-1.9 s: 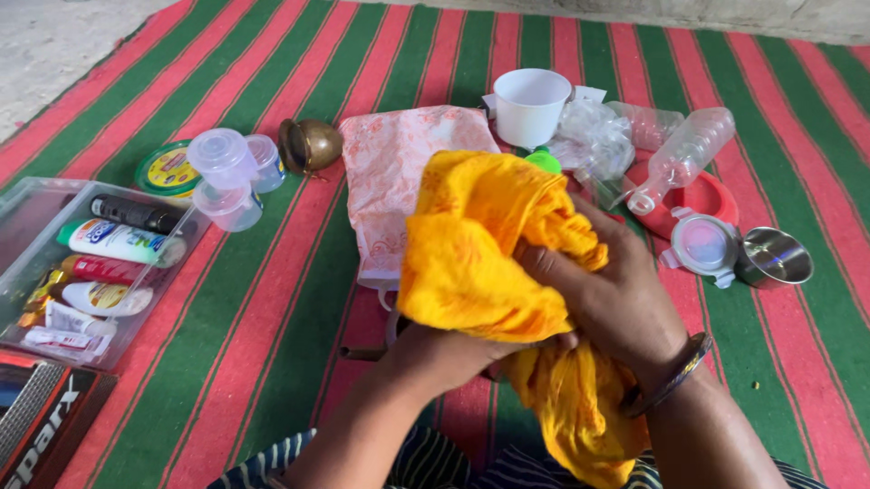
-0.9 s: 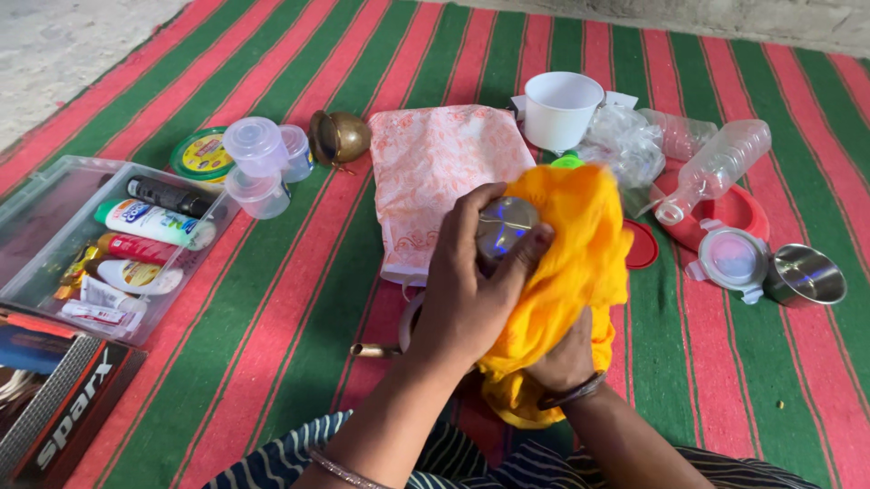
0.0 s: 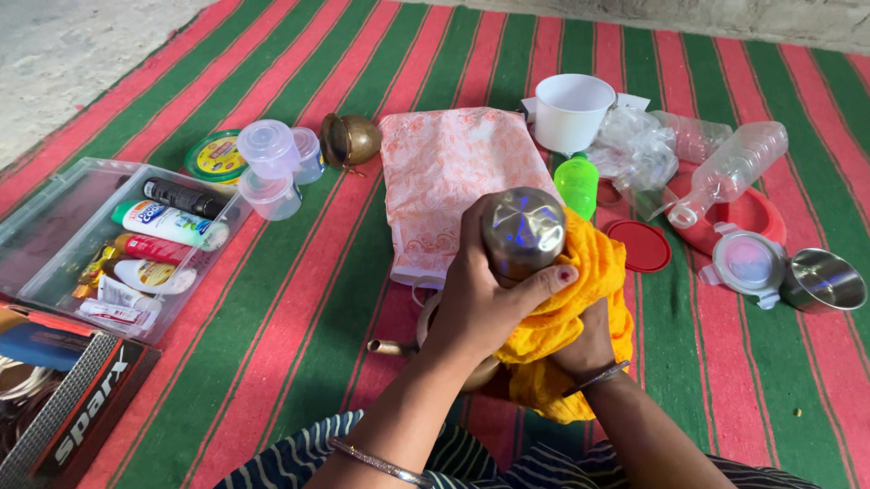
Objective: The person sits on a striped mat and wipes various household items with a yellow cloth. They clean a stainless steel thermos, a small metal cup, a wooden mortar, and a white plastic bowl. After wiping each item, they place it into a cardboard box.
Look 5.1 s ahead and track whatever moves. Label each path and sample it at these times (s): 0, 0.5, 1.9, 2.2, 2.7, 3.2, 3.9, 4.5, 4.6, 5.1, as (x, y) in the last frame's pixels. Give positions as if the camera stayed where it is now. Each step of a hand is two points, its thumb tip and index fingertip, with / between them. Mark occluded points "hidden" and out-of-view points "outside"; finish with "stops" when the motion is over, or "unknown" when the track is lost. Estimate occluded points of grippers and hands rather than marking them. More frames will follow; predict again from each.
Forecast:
yellow cloth: (571, 306) (557, 301) (576, 280) (583, 294) (582, 284) (692, 242) (592, 285) (580, 304) (595, 289) (640, 247)
stainless steel thermos: (521, 244) (454, 200) (475, 264) (427, 259) (517, 294) (570, 331) (468, 260) (409, 248) (417, 248) (427, 222)
left hand: (570, 273)/(515, 201) (456, 180)/(433, 148) (446, 192)/(483, 191) (329, 190)/(398, 182) (515, 234)/(485, 195) (656, 342)/(603, 228) (460, 191)/(449, 183) (341, 187)/(402, 178) (343, 187)/(402, 183) (371, 175)/(373, 155)
right hand: (512, 306)/(542, 238) (525, 309)/(538, 242) (536, 283)/(531, 244) (557, 301)/(551, 255) (568, 310)/(557, 267) (640, 266)/(651, 218) (565, 290)/(561, 237) (568, 273)/(574, 233) (574, 258)/(582, 220) (618, 245)/(642, 214)

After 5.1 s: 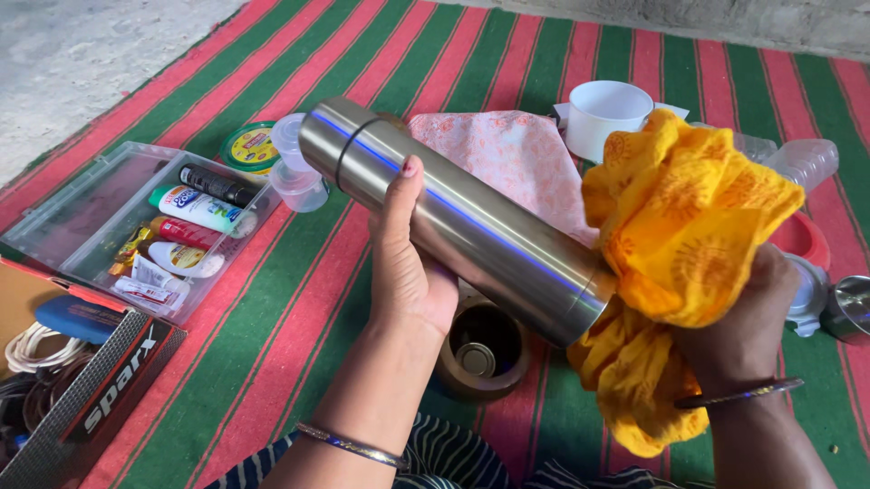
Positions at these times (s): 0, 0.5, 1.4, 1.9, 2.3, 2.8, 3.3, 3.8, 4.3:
yellow cloth: (673, 258) (609, 357) stops
stainless steel thermos: (455, 220) (419, 199) (340, 150) (249, 192) outside hidden outside outside outside
left hand: (404, 170)/(404, 151) (403, 160)/(377, 140) (327, 160)/(311, 66) (216, 208)/(189, 143) outside outside outside outside outside
right hand: (648, 255)/(677, 225) (595, 266)/(613, 209) (323, 228)/(376, 119) (239, 257)/(285, 162) outside/(8, 250) outside outside outside outside

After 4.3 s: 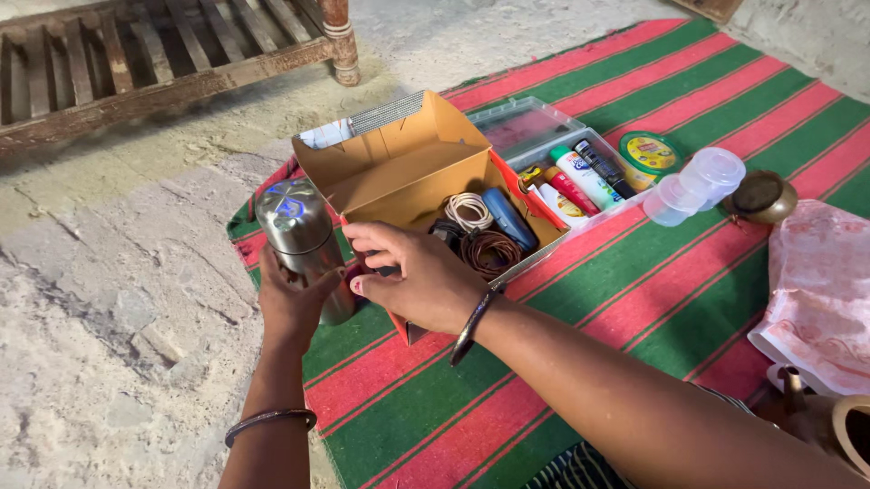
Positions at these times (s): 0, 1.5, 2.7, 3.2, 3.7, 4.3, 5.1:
stainless steel thermos: (307, 251) (363, 278) hidden hidden hidden hidden hidden
brown brass pot with spout: (836, 437) (836, 437) (836, 437) (836, 437) (866, 449) (851, 438) outside
pink patterned cloth bag: (820, 299) (820, 299) (820, 299) (820, 299) (820, 299) (820, 299) outside
left hand: (342, 274)/(290, 237) (599, 177)/(609, 86) outside outside (842, 414)/outside (821, 389)/(844, 397) (869, 419)/outside
right hand: (357, 287)/(348, 229) (632, 250)/(632, 167) outside outside outside outside outside

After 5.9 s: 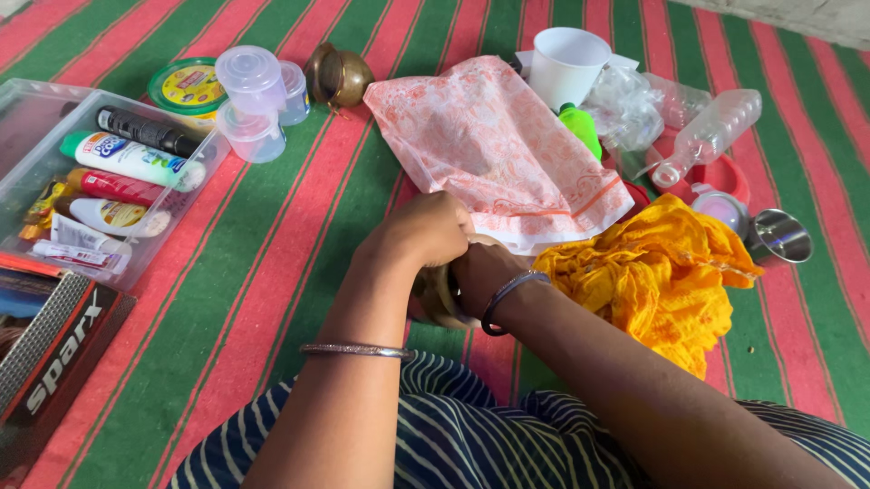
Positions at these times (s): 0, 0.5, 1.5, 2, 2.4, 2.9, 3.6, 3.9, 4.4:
yellow cloth: (646, 278) (646, 278) (646, 278) (649, 255) (646, 250) (667, 245) (647, 251) (666, 211) (641, 244)
small steel lidded cup: (465, 280) (464, 273) (551, 249) (540, 209) (552, 239) (557, 201) (585, 209) (557, 195) (570, 208)
brown brass pot with spout: (442, 292) (446, 285) (463, 245) stops
left hand: (451, 243)/(468, 243) (450, 234)/(468, 228) (574, 255)/(568, 218) (559, 204)/(543, 194) (575, 253)/(581, 228) (555, 188)/(544, 165) (574, 181)/(567, 178) (545, 158)/(559, 170) (570, 190)/(562, 184)
right hand: (451, 296)/(457, 286) (457, 299)/(461, 258) (581, 242)/(590, 216) (643, 227)/(651, 202) (586, 212)/(598, 177) (668, 189)/(634, 182) (611, 190)/(607, 181) (605, 202)/(620, 162) (629, 185)/(609, 190)

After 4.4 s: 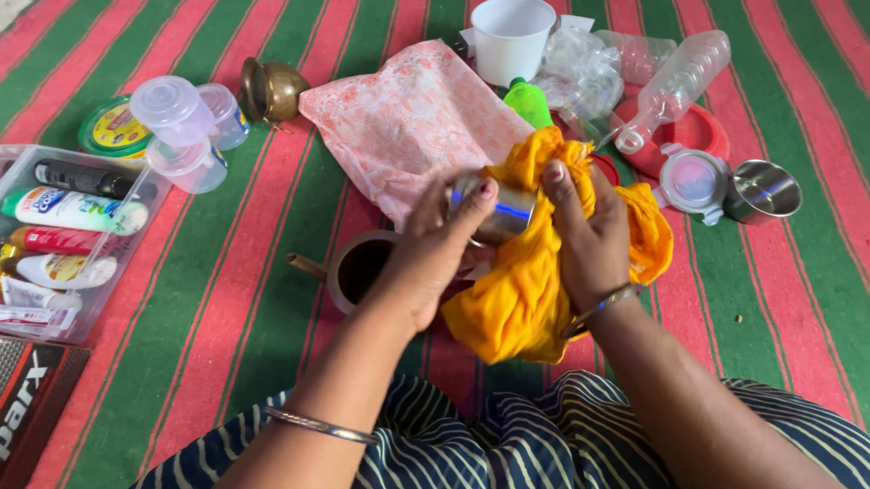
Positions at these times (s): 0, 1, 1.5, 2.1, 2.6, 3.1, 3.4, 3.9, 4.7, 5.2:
yellow cloth: (541, 258) (538, 239) (538, 267) (518, 250) (541, 259) (531, 270) (543, 270) (535, 250) (536, 270) (536, 270)
small steel lidded cup: (492, 211) (476, 209) (503, 236) (467, 199) (470, 218) (488, 232) (498, 241) (481, 207) (403, 213) (11, 399)
left hand: (484, 194)/(484, 183) (503, 234)/(479, 176) (511, 273)/(516, 197) (490, 189)/(477, 162) (486, 189)/(484, 200) (487, 251)/(487, 216) (496, 266)/(501, 201) (494, 192)/(490, 161) (430, 221)/(399, 174) (73, 454)/outside
right hand: (556, 175)/(542, 180) (552, 171)/(532, 164) (538, 187)/(513, 191) (491, 223)/(507, 171) (511, 198)/(538, 199) (481, 234)/(486, 201) (526, 196)/(492, 191) (525, 192)/(520, 168) (504, 237)/(514, 192) (117, 425)/(57, 379)

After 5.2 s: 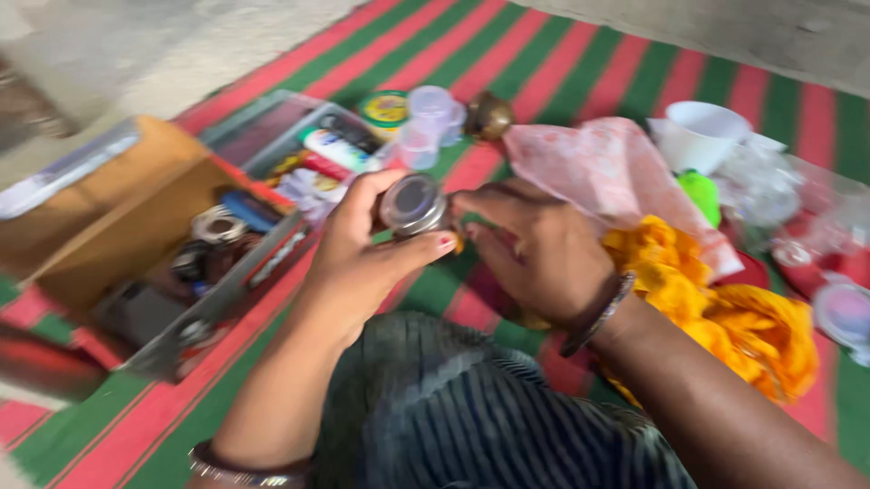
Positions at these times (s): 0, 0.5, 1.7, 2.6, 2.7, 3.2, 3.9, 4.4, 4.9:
yellow cloth: (700, 315) (700, 315) (700, 315) (700, 315) (700, 315) (700, 315) (668, 297) (649, 251) (674, 278)
small steel lidded cup: (416, 208) (101, 357) (96, 421) (58, 415) (52, 414) (52, 414) hidden hidden hidden
brown brass pot with spout: (550, 264) (550, 264) (550, 264) (550, 264) (550, 264) (550, 264) (528, 252) (554, 268) (612, 267)
left hand: (446, 243)/(417, 185) (125, 386)/(96, 331) (121, 421)/(63, 416) (54, 350)/outside (89, 298)/(13, 277) (477, 161)/(464, 115) (582, 264)/(574, 231) (571, 233)/(559, 230) (597, 200)/(597, 228)
right hand: (476, 237)/(460, 202) (165, 356)/(125, 323) (135, 415)/(97, 402) (112, 323)/(70, 297) (150, 282)/(98, 250) (508, 182)/(490, 131) (611, 334)/(651, 258) (642, 279)/(674, 226) (706, 257)/(661, 255)

